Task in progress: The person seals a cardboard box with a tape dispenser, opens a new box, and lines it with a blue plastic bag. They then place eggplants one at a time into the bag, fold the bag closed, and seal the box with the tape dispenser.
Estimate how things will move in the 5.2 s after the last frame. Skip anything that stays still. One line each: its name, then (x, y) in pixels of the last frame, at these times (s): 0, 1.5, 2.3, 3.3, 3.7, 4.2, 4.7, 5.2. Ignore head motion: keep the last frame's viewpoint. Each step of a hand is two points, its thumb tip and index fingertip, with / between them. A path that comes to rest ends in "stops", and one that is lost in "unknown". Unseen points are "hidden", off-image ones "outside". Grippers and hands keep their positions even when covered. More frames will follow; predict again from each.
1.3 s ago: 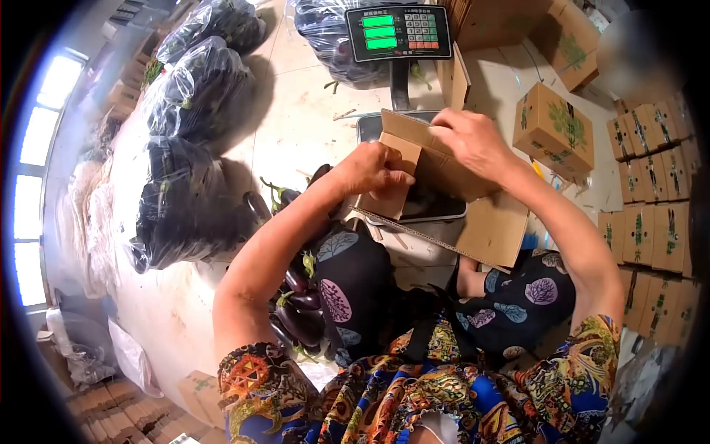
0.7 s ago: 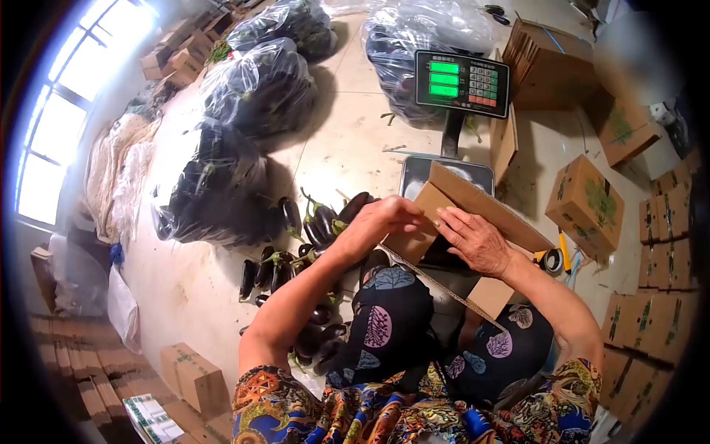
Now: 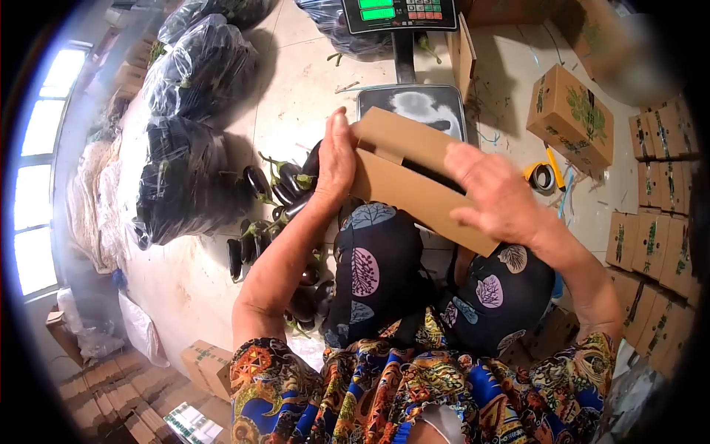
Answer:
brown cardboard box: (419, 183) (441, 184) (439, 185) (433, 180) (416, 175) (414, 185) stops
yellow tape dispenser: (540, 176) (540, 176) (517, 197) (573, 168) (444, 143) (433, 147) (408, 146) (400, 149)
left hand: (343, 116)/(348, 112) (394, 114)/(393, 112) (403, 107)/(399, 115) (384, 108)/(386, 110) (374, 104)/(378, 105) (380, 120)/(391, 139) (357, 120)/(360, 137) (315, 127)/(315, 143)
right hand: (453, 214)/(449, 157) (541, 248)/(545, 252) (529, 203)/(534, 195) (572, 183)/(572, 152) (448, 179)/(467, 130) (445, 184)/(454, 132) (430, 182)/(441, 134) (427, 179)/(432, 134)

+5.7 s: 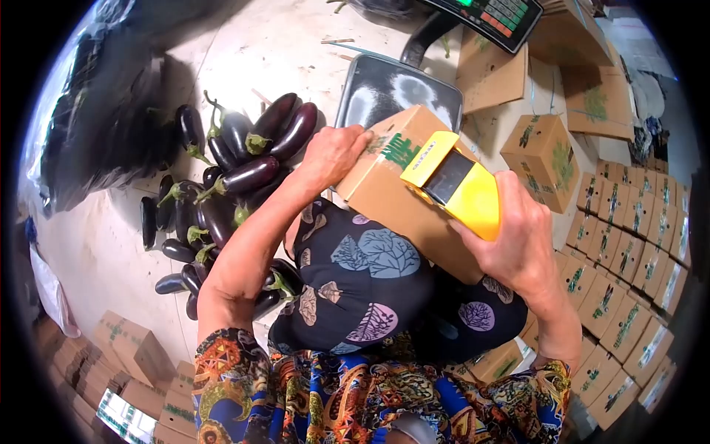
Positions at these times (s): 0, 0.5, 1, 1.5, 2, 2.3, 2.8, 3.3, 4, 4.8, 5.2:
brown cardboard box: (410, 194) (411, 192) (442, 206) (460, 212) (462, 211) (463, 213) (466, 211) (475, 208) (488, 214) (424, 179) (499, 179)
yellow tape dispenser: (455, 183) (455, 183) (484, 208) (493, 242) (474, 236) (473, 241) (471, 241) (469, 250) (458, 217) (483, 222) (483, 222)
left hand: (368, 135)/(357, 143) (391, 108)/(391, 120) (445, 120)/(434, 91) (438, 116)/(426, 95) (487, 189)/(492, 175) (486, 190)/(488, 179) (489, 187)/(492, 176) (491, 186)/(495, 174) (501, 178)/(502, 164) (379, 63)/(356, 56) (366, 78)/(350, 76)
right hand: (464, 222)/(493, 187) (467, 219)/(495, 188) (506, 258)/(531, 228) (505, 273)/(527, 256) (483, 262)/(510, 243) (484, 265)/(513, 244) (482, 266)/(507, 247) (482, 271)/(496, 260) (464, 228)/(478, 217) (456, 172)/(447, 161) (482, 236)/(478, 221)

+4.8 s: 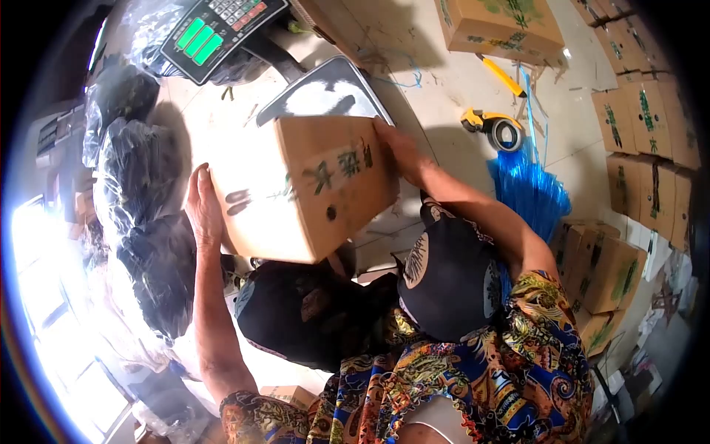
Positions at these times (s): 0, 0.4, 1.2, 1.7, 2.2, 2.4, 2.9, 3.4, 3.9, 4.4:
brown cardboard box: (305, 186) (303, 144) (331, 171) (326, 176) (300, 160) (312, 156) stops
blue plastic bag: (530, 194) (530, 194) (530, 194) (530, 194) (521, 230) (527, 238) (532, 239) (540, 242) (636, 356) (429, 165)
left hand: (201, 170)/(207, 164) (203, 185)/(222, 171) (240, 176)/(253, 171) (270, 169)/(290, 167) (246, 217)/(251, 214) (234, 219)/(239, 213) (242, 200)/(250, 179) (309, 224)/(314, 200) (549, 288)/(543, 190) (299, 195)/(297, 183)
right hand: (374, 129)/(370, 124) (298, 227)/(279, 221) (361, 110)/(363, 121) (383, 127)/(386, 137) (515, 227)/(522, 228) (533, 228)/(533, 231) (522, 224)/(535, 218) (554, 220)/(547, 218) (657, 243)/(663, 134) unknown

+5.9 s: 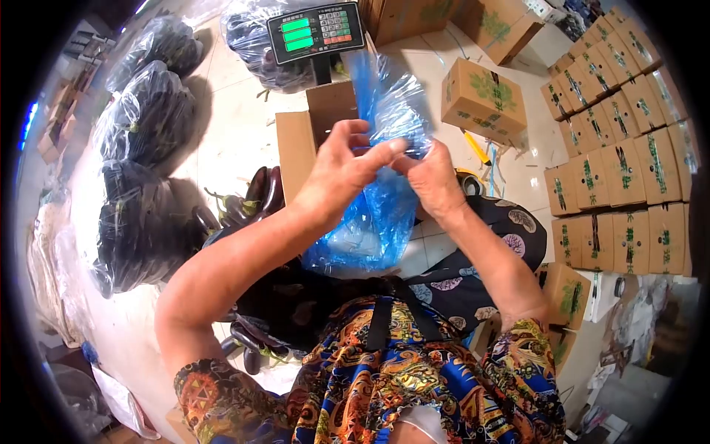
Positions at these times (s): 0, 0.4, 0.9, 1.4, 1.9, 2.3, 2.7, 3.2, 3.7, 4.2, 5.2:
brown cardboard box: (322, 139) (322, 139) (322, 139) (322, 139) (322, 139) (322, 139) (322, 139) (322, 139) (322, 139) (354, 167) (351, 159)
blue plastic bag: (375, 183) (368, 185) (357, 149) (346, 131) (348, 134) (347, 119) (348, 126) (357, 169) (340, 159) (340, 167) (347, 157)
left hand: (392, 139)/(382, 140) (373, 129)/(371, 133) (262, 102)/(272, 99) (246, 98)/(252, 98) (262, 143)/(266, 138) (273, 133)/(258, 100) (303, 146)/(309, 139) (300, 250)/(309, 245) (282, 182)/(280, 182) (281, 214)/(287, 214) (238, 274)/(235, 273)
right hand: (385, 152)/(384, 139) (415, 134)/(401, 131) (445, 104)/(435, 109) (442, 80)/(437, 87) (432, 120)/(432, 128) (445, 125)/(446, 104) (397, 130)/(390, 122) (454, 224)/(442, 217) (431, 205)/(427, 198) (394, 160)/(384, 141) (370, 187)/(375, 185)

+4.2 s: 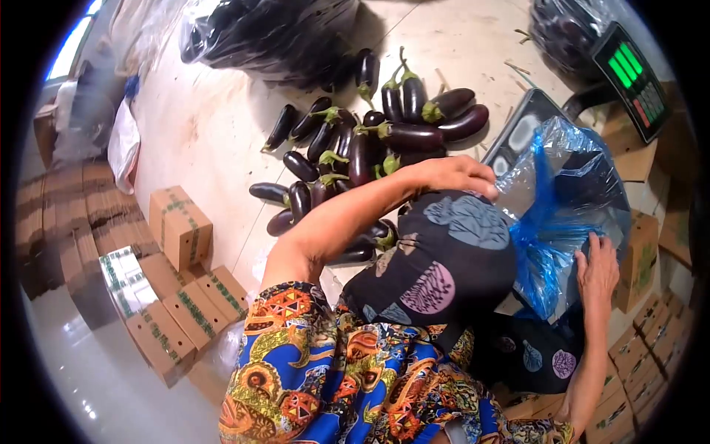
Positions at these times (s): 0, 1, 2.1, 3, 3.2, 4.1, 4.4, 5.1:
brown cardboard box: (560, 216) (558, 200) (565, 220) stops
blue plastic bag: (560, 211) (557, 195) (561, 219) stops
long purple eggplant: (414, 138) (414, 138) (424, 131) (546, 242) (547, 239) (542, 255) (548, 250) (565, 232)
pair of dark eggplants: (403, 99) (403, 99) (403, 99) (403, 99) (403, 99) (406, 103) (402, 110) (423, 98)
left hand: (489, 188)/(485, 184) (366, 160)/(358, 151) (403, 110)/(397, 99) (409, 134)/(411, 127) (415, 143)/(418, 133) (411, 94)/(387, 80) (417, 79)/(389, 74) (430, 82)/(430, 72)
right hand: (582, 252)/(593, 233) (548, 241)/(550, 242) (547, 233)/(546, 227) (555, 242)/(567, 237) (546, 239)/(560, 220) (545, 230)/(548, 217) (554, 227)/(558, 220) (586, 239)/(580, 239)

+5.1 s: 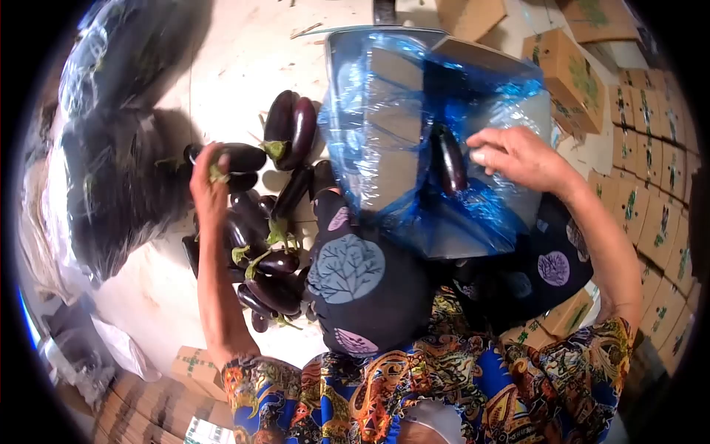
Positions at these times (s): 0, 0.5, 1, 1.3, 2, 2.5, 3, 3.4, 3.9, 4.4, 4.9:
brown cardboard box: (449, 150) (454, 156) (447, 148) (445, 135) stops
blue plastic bag: (438, 150) (453, 162) (443, 147) (441, 138) stops
pair of dark eggplants: (235, 165) (469, 137) (447, 134) stops
long glossy purple eggplant: (278, 122) (278, 122) (278, 122) (275, 120) (266, 116) (281, 116) (296, 128) (342, 134) (418, 140) (463, 214) (509, 243)
left hand: (223, 156)/(217, 144) (498, 118)/(496, 84) (437, 200)/(463, 184) (347, 92)/(356, 77) (280, 148)/(256, 124) (257, 162)/(254, 127) (269, 176)/(267, 140) (281, 178)/(296, 142) (330, 169)/(357, 124) (458, 181)/(417, 111) (526, 269)/(515, 208)
right hand: (476, 151)/(475, 147) (518, 112)/(528, 83) (519, 127)/(526, 105) (483, 163)/(480, 147) (452, 169)/(434, 147) (453, 168)/(432, 144) (416, 157)/(423, 140) (358, 134)/(357, 105) (458, 147)/(435, 146) (531, 254)/(494, 234) (549, 278)/(519, 239)

